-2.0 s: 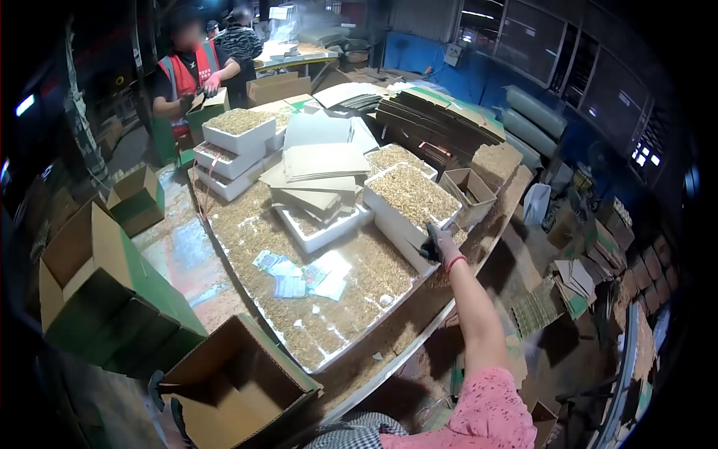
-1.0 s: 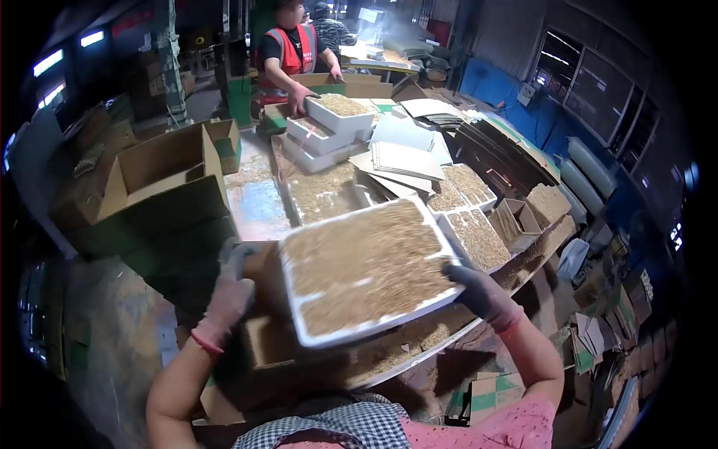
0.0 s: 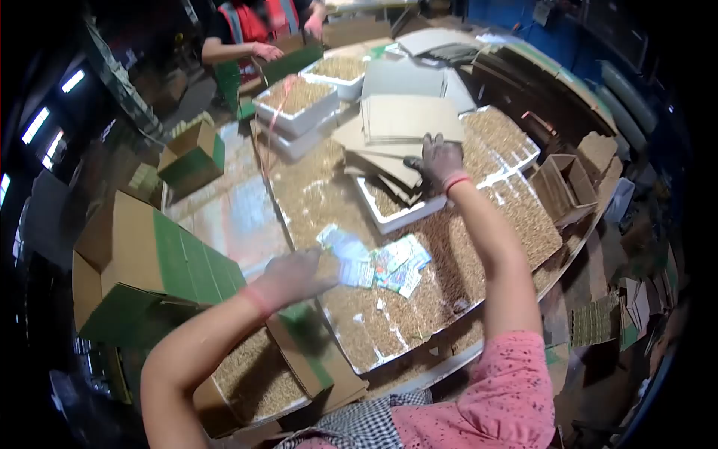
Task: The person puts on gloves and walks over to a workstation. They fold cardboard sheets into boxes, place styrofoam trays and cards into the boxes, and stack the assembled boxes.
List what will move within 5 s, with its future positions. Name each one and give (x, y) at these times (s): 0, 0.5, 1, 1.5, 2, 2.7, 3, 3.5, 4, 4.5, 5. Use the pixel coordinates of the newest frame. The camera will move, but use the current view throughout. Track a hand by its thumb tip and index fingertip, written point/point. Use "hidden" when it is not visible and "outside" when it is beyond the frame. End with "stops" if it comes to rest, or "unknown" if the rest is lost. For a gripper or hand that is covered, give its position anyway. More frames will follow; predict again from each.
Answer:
green and brown cardboard box: (247, 379) (247, 379) (247, 379) (247, 379) (254, 380) (234, 125) (114, 226) (83, 238) stops
green and brown cardboard box: (320, 365) (320, 365) (320, 365) (320, 365) (320, 365) (320, 365) (320, 365) (281, 375) (273, 373) (215, 362) (247, 370)
tan cardboard sheet: (412, 119) (385, 105) (194, 380) (235, 387) (244, 385) hidden hidden hidden hidden hidden hidden
left hand: (334, 283)/(315, 253) (333, 253)/(334, 251) (204, 408)/(196, 381) (239, 407)/(218, 370) (250, 414)/(247, 400) (81, 367)/(63, 338) (127, 326)/(119, 310) (203, 385)/(191, 377) (234, 432)/(214, 411) (155, 375)/(148, 349) outside
right hand: (409, 162)/(427, 136) (428, 126)/(424, 106) (244, 419)/(220, 417) (255, 400)/(228, 365) (275, 389)/(256, 367) (319, 167)/(300, 146) (113, 223)/(122, 220) (285, 346)/(302, 309) (285, 319)/(296, 303) (221, 379)/(199, 358) (252, 397)/(247, 391)

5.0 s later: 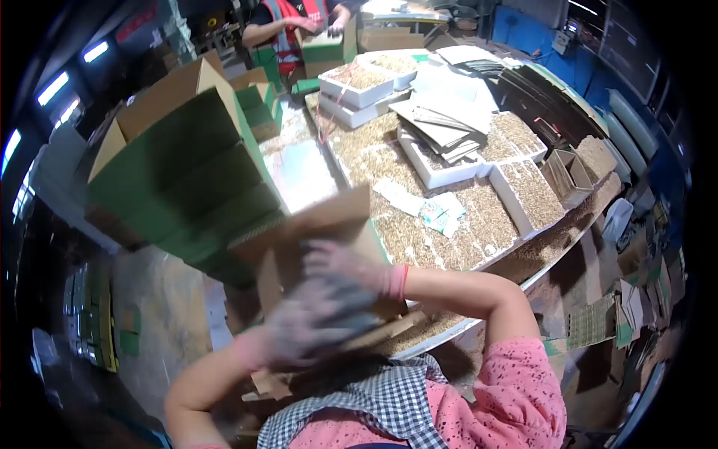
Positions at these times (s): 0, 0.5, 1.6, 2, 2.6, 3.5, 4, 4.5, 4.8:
green and brown cardboard box: (320, 275) (324, 304) (277, 303) (271, 308) (295, 296) (331, 303) stops
white foam tray of husks: (421, 241) (421, 241) (421, 255) (420, 234) (365, 258) (337, 290) hidden hidden hidden
tan cardboard sheet: (449, 116) (449, 116) (449, 116) (449, 116) (449, 116) (454, 110) (337, 242) (322, 304) (321, 307)
small blue printed card: hidden hidden hidden hidden hidden hidden (435, 202) (432, 168) (323, 309)
left hand: (341, 341)/(372, 316) (311, 295)/(301, 240) (219, 295)/(219, 279) (214, 294)/(213, 274) (261, 269)/(262, 235) (247, 250)/(237, 227) (329, 270)/(341, 257) (317, 328)/(316, 302) (229, 317)/(219, 295)
right hand: (325, 300)/(322, 292) (358, 242)/(355, 223) (427, 277)/(455, 282) (453, 261)/(467, 243) (429, 215)/(417, 194) (430, 136)/(437, 129) (443, 189)/(447, 180) (447, 171)/(442, 155) (362, 251)/(346, 242)

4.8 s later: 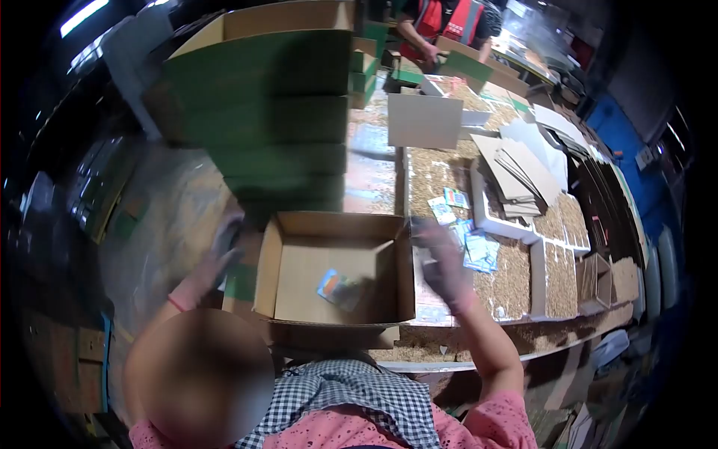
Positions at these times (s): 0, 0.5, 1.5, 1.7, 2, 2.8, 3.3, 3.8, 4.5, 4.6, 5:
green and brown cardboard box: (334, 273) (320, 277) (283, 69) (263, 14) stops
green and brown cardboard box: (371, 294) (371, 294) (371, 294) (371, 294) (376, 302) (410, 266) (414, 270) (390, 288) (389, 302) (370, 302) (381, 292)
left hand: (243, 252)/(243, 227) (292, 282)/(269, 243) (189, 132)/(186, 110) (220, 256)/(214, 238) (305, 278)/(291, 260) (377, 256)/(399, 219) (413, 233)/(422, 187) (448, 339)/(471, 297) (352, 261)/(354, 237) (343, 266)/(346, 238) (349, 266)/(361, 248)
right hand: (404, 255)/(393, 240) (387, 273)/(390, 260) (397, 66)/(354, 71) (427, 269)/(418, 271) (447, 309)/(452, 306) (446, 261)/(467, 225) (424, 306)/(425, 299) (449, 250)/(460, 227) (331, 334)/(334, 320) (450, 312)/(460, 291) (552, 313)/(553, 319)

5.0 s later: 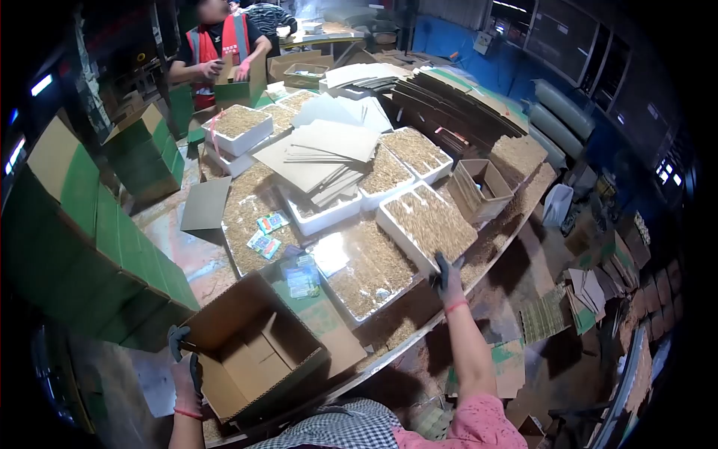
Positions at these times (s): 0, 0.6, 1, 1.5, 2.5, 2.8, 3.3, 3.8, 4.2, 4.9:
green and brown cardboard box: (252, 350) (207, 378) (220, 365) (212, 337) (213, 342) (201, 362) (213, 349) (191, 99) hidden hidden
white foam tray of husks: (426, 228) (262, 335) (224, 353) (233, 348) (233, 348) hidden hidden hidden hidden hidden
tan cardboard sheet: (334, 141) (334, 141) (334, 141) (334, 141) (174, 195) (223, 357) (221, 360) hidden hidden hidden
left hand: (191, 356)/(189, 336) (189, 336)/(191, 299) (165, 357)/(163, 328) (142, 317)/(134, 295) (172, 347)/(150, 325) (161, 356)/(141, 335) (213, 369)/(179, 351) (38, 300)/(28, 275) (21, 268)/(14, 254) (86, 346)/(77, 337)
right hand: (441, 253)/(453, 253) (323, 338)/(344, 275) (274, 352)/(281, 337) (249, 222)/(246, 211) (215, 245)/(184, 223) (260, 367)/(242, 373) (254, 332)/(254, 299) (245, 129)/(239, 121) (38, 128)/(35, 152) (190, 252)/(192, 236)

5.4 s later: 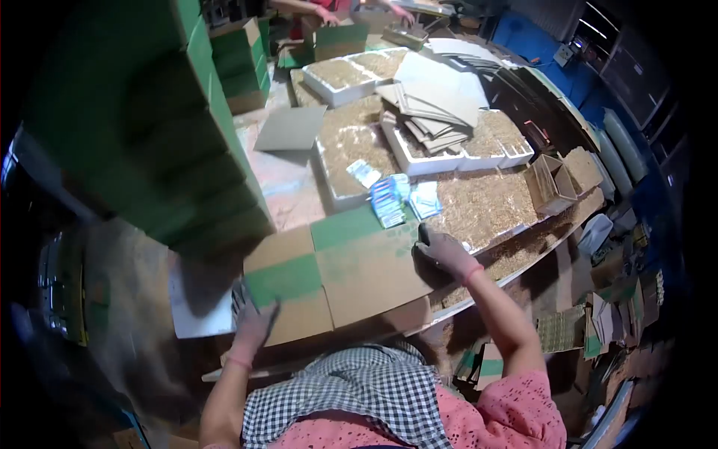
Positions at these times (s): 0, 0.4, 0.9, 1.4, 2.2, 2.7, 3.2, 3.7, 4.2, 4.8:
green and brown cardboard box: (334, 273) (358, 251) (358, 245) (364, 273) (356, 257) (326, 268) (330, 270) (329, 262) (336, 273) (325, 267)
white foam tray of husks: (454, 213) (454, 213) (454, 213) (454, 213) (454, 213) (440, 222) (462, 209) (454, 223) (333, 273) (369, 242)
left hand: (277, 305)/(261, 286) (267, 301)/(289, 256) (264, 234)/(262, 230) (410, 300)/(423, 286) (271, 266)/(265, 234) (260, 269)/(244, 229) (258, 273)/(265, 248) (279, 238)/(289, 203) (266, 259)/(275, 222) (321, 170)/(318, 143)
right hand: (414, 247)/(423, 232) (412, 213)/(413, 164) (446, 263)/(433, 255) (375, 190)/(385, 155) (309, 324)/(313, 290) (464, 239)/(477, 251) (505, 230)/(504, 213) (521, 235)/(509, 211) (358, 265)/(356, 248) (445, 112)/(458, 106)

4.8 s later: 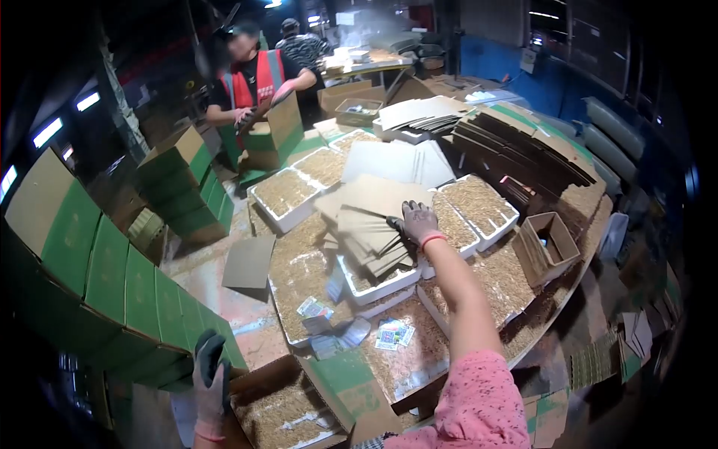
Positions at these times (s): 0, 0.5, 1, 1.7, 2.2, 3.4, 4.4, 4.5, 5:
green and brown cardboard box: (280, 410) (280, 410) (280, 410) (271, 413) (266, 294) hidden hidden hidden hidden
green and brown cardboard box: (353, 393) (353, 393) (353, 393) (353, 393) (353, 393) (295, 421) (254, 440) (264, 444) (312, 427)
tan cardboard sheet: (384, 199) (256, 319) (279, 416) (270, 423) hidden hidden hidden hidden hidden
small blue printed card: (314, 309) (295, 322) (258, 348) (276, 426) (284, 322) hidden hidden hidden hidden
left hand: (224, 367)/(217, 340) (217, 390)/(231, 367) outside/(282, 438) (258, 430)/(228, 411) (170, 393)/(151, 373) (246, 417)/(230, 407) (221, 412)/(220, 400) (219, 399)/(206, 381) outside/(371, 443)
right hand: (392, 220)/(408, 203) (328, 286)/(316, 262) (280, 349)/(266, 348) (295, 418)/(277, 401) (359, 331)/(354, 299) (348, 382)/(361, 362) (338, 445)/(336, 436) outside/(331, 444) (334, 383)/(340, 348)

